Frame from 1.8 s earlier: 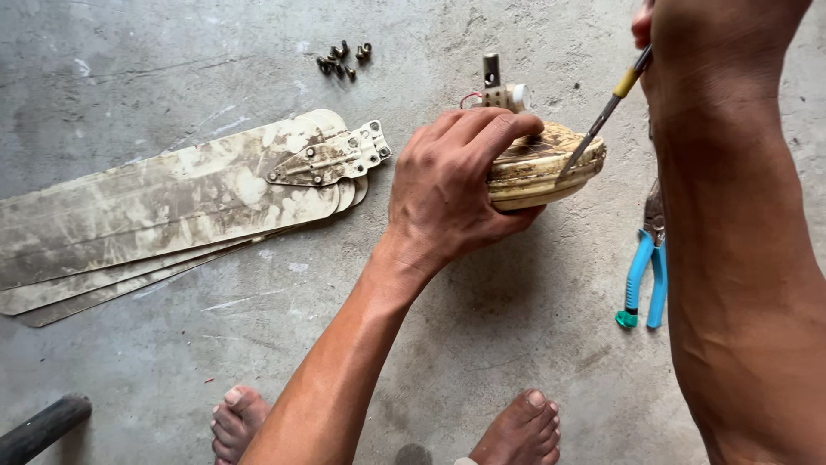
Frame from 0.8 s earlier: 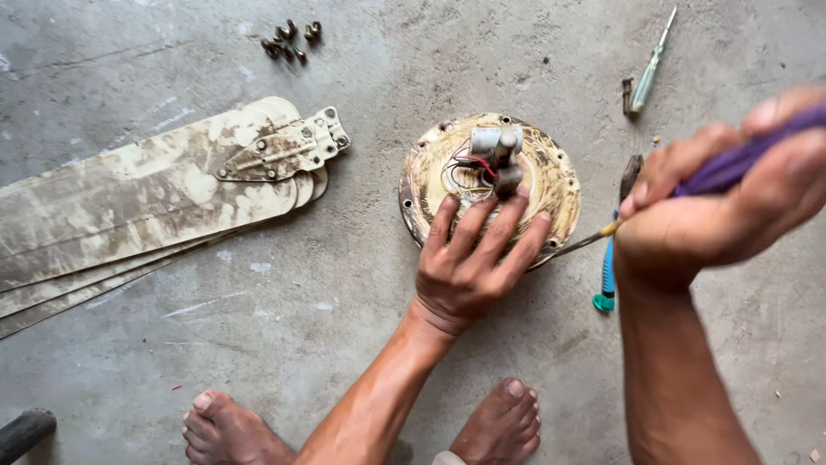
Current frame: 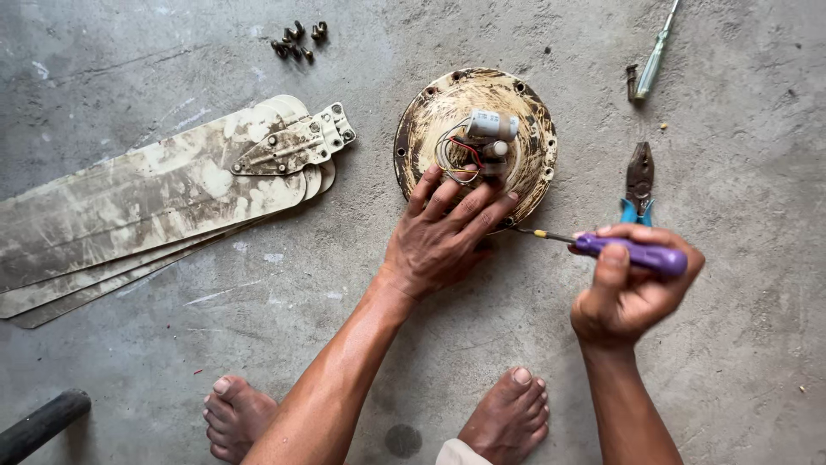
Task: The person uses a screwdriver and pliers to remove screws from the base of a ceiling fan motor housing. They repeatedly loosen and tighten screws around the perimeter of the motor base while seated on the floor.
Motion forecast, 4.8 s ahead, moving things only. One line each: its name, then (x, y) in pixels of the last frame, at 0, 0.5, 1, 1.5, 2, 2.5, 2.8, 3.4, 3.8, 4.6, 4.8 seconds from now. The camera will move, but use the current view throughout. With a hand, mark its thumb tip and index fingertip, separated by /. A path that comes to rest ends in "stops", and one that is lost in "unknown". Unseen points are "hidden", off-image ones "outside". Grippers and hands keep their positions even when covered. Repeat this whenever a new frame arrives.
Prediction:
round cream fan motor housing: (475, 150) (486, 159) (479, 139) (506, 97) (496, 111) (488, 111) stops
purple-handled screwdriver: (581, 243) (572, 301) (581, 272) (596, 249) (581, 247) (593, 217) (596, 221) (601, 204) (607, 201) (596, 215) (549, 205)
blue-handled pliers: (636, 209) (636, 209) (636, 209) (636, 209) (636, 209) (634, 256) (689, 290) (769, 320) (690, 280) (738, 304) (753, 303)
left hand: (493, 247)/(516, 195) (515, 256)/(524, 206) (520, 218)/(535, 187) (522, 190)/(537, 149) (555, 215)/(565, 193) (558, 205)/(565, 185) (558, 205)/(563, 187) (559, 204)/(556, 187) (558, 203)/(557, 183) (543, 205)/(553, 189) (522, 193)/(530, 183)
right hand: (617, 249)/(649, 243) (580, 331)/(631, 319) (587, 306)/(638, 292) (604, 288)/(656, 271) (569, 290)/(631, 264) (607, 305)/(610, 297) (629, 335)/(657, 310) (661, 358)/(715, 362) (640, 349)/(690, 341) (623, 335)/(667, 314) (637, 338)/(677, 313)

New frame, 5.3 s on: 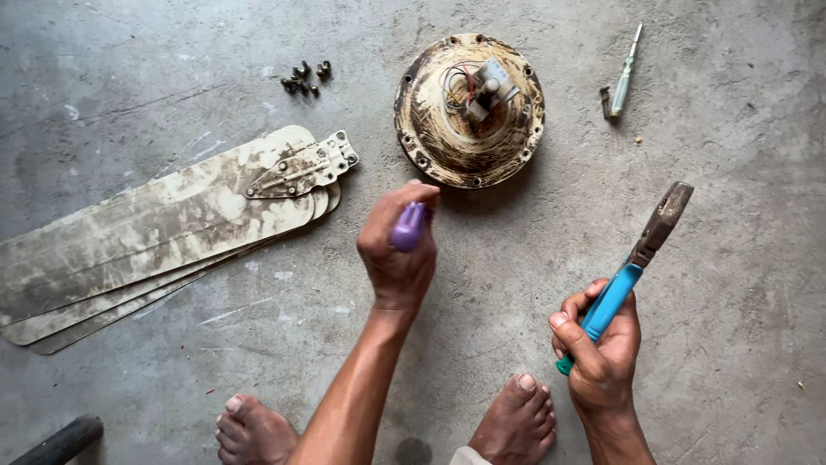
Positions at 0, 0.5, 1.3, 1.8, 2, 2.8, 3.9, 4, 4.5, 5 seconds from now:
purple-handled screwdriver: (414, 213) (450, 220) (498, 213) (515, 204) (502, 201) (500, 172) (503, 201) (506, 201) (515, 200) (505, 208)
blue-handled pliers: (631, 270) (609, 263) (600, 288) (603, 304) (779, 431) (580, 276) (797, 458) (569, 305) (592, 293) (603, 222)
left hand: (432, 198)/(432, 191) (457, 203)/(467, 194) (486, 202)/(492, 196) (482, 199)/(496, 196) (487, 194)/(496, 192) (468, 194)/(488, 188) (468, 190)/(484, 187) (469, 193)/(486, 191) (479, 187)/(495, 187) (419, 182)/(414, 153)
right hand: (555, 319)/(588, 291) (541, 307)/(575, 283) (541, 333)/(598, 312) (550, 334)/(609, 328) (597, 347)/(646, 370) (532, 336)/(576, 300) (637, 382)/(666, 347) (551, 338)/(551, 304) (573, 327)/(571, 320) (583, 258)/(624, 239)

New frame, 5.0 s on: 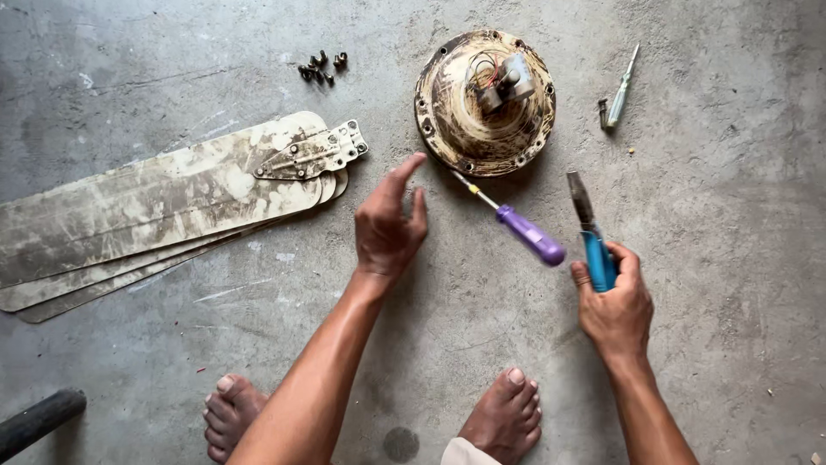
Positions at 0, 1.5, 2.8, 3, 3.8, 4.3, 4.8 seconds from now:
round cream fan motor housing: (485, 103) (468, 100) hidden hidden hidden (488, 107) (481, 125)
purple-handled screwdriver: (505, 213) (602, 160) (597, 167) (598, 176) (590, 153) (566, 252) (572, 266)
blue-handled pliers: (591, 235) (569, 244) stops
left hand: (424, 186)/(423, 156) (488, 153)/(463, 19) unknown
right hand: (573, 267)/(610, 252) (615, 178)/(626, 160) (600, 169)/(597, 164) (600, 183)/(602, 174) (578, 168)/(604, 148) (557, 258)/(570, 239) (573, 268)/(575, 257)

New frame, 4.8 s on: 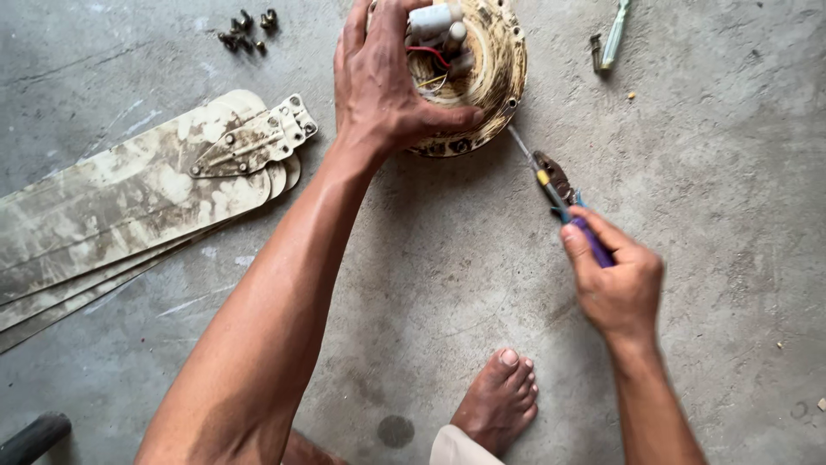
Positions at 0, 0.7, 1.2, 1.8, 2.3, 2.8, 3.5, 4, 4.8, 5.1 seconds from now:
round cream fan motor housing: (445, 72) (450, 70) (459, 52) (456, 109) stops
purple-handled screwdriver: (573, 225) (586, 138) (578, 171) (570, 165) (563, 175) (478, 96) (384, 175) (405, 188) (514, 175) (529, 176)
blue-handled pliers: (570, 207) (570, 207) (570, 207) (570, 207) (570, 207) (570, 210) (535, 245) (511, 234) (578, 309) (733, 400)
left hand: (474, 114)/outside (485, 94)/outside (485, 79)/outside (532, 163)/(497, 72) (519, 165)/(523, 157) (466, 115)/(474, 109) (425, 161)/(412, 161) (412, 165)/(426, 169) (493, 171)/(513, 149) (505, 170)/(519, 155)
right hand: (573, 229)/(577, 214) (588, 152)/(605, 148) (572, 175)/(603, 180) (564, 171)/(610, 201) (700, 184)/(624, 180) (560, 250)/(600, 211) (530, 286)/(525, 238) (505, 283)/(499, 240) (542, 341)/(542, 290) (627, 409)/(646, 336)

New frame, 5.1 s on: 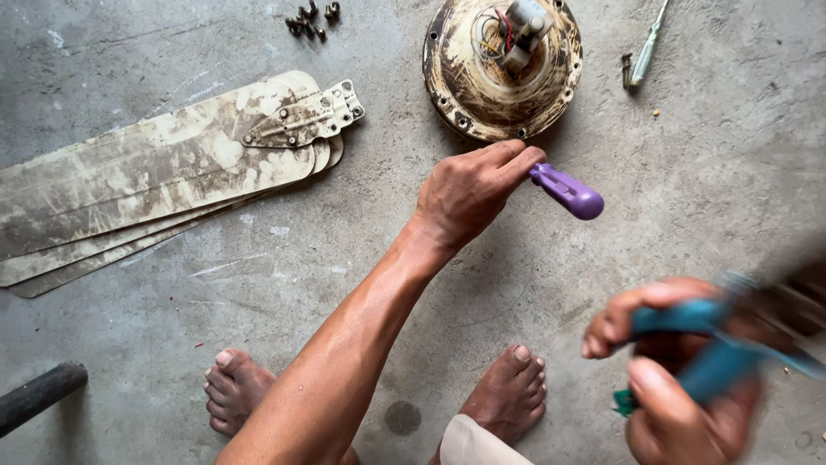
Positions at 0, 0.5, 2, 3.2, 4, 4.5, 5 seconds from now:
round cream fan motor housing: (502, 63) (502, 63) (502, 63) (502, 63) (485, 58) stops
purple-handled screwdriver: (539, 172) (535, 176) (536, 172) (539, 175) (527, 170) (529, 226) (497, 242)
blue-handled pliers: (736, 329) (743, 398) (595, 264) (578, 234) (599, 214) stops
left hand: (517, 166)/(531, 152) (519, 162)/(532, 149) (530, 156)/(544, 147) (519, 157)/(537, 143) (539, 82)/outside (521, 88)/outside (522, 77)/(480, 2)
right hand: (637, 367)/(653, 295) (625, 370)/(648, 314) (569, 312)/(566, 280) (557, 273)/(592, 259) (547, 140)/(509, 178) (503, 222)/(500, 229) (486, 228)/(485, 231)

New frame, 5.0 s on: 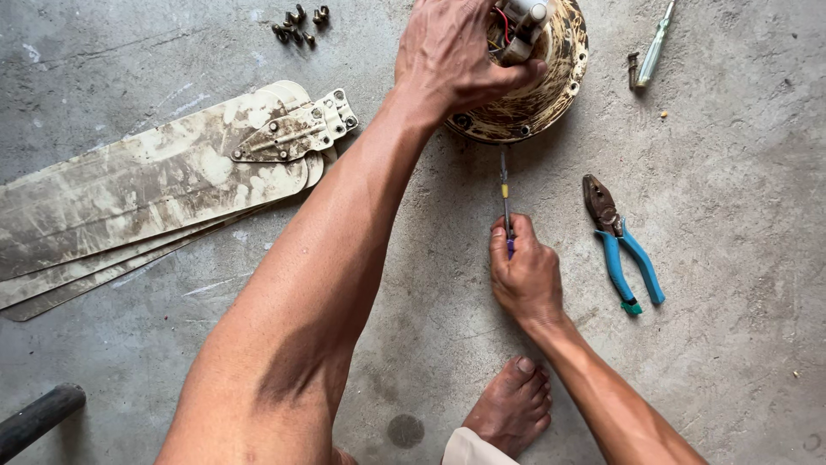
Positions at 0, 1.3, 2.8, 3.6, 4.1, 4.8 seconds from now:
round cream fan motor housing: (510, 66) (533, 40) (523, 61) (522, 59) (532, 49) (532, 49)
purple-handled screwdriver: (510, 244) (563, 243) (571, 211) (516, 241) (522, 242) (480, 218)
pale green tester screwdriver: (657, 41) (657, 41) (657, 41) (657, 41) (657, 41) (594, 167)
left hand: (541, 73)/outside (570, 19)/outside (558, 55)/outside (554, 66)/outside (556, 215)/(494, 189) (503, 188)/(486, 150)
right hand: (499, 230)/(498, 232) (545, 229)/(544, 212) (577, 222)/(582, 212) (509, 228)/(509, 209) (619, 101)/(613, 119) (624, 185)/(610, 177)

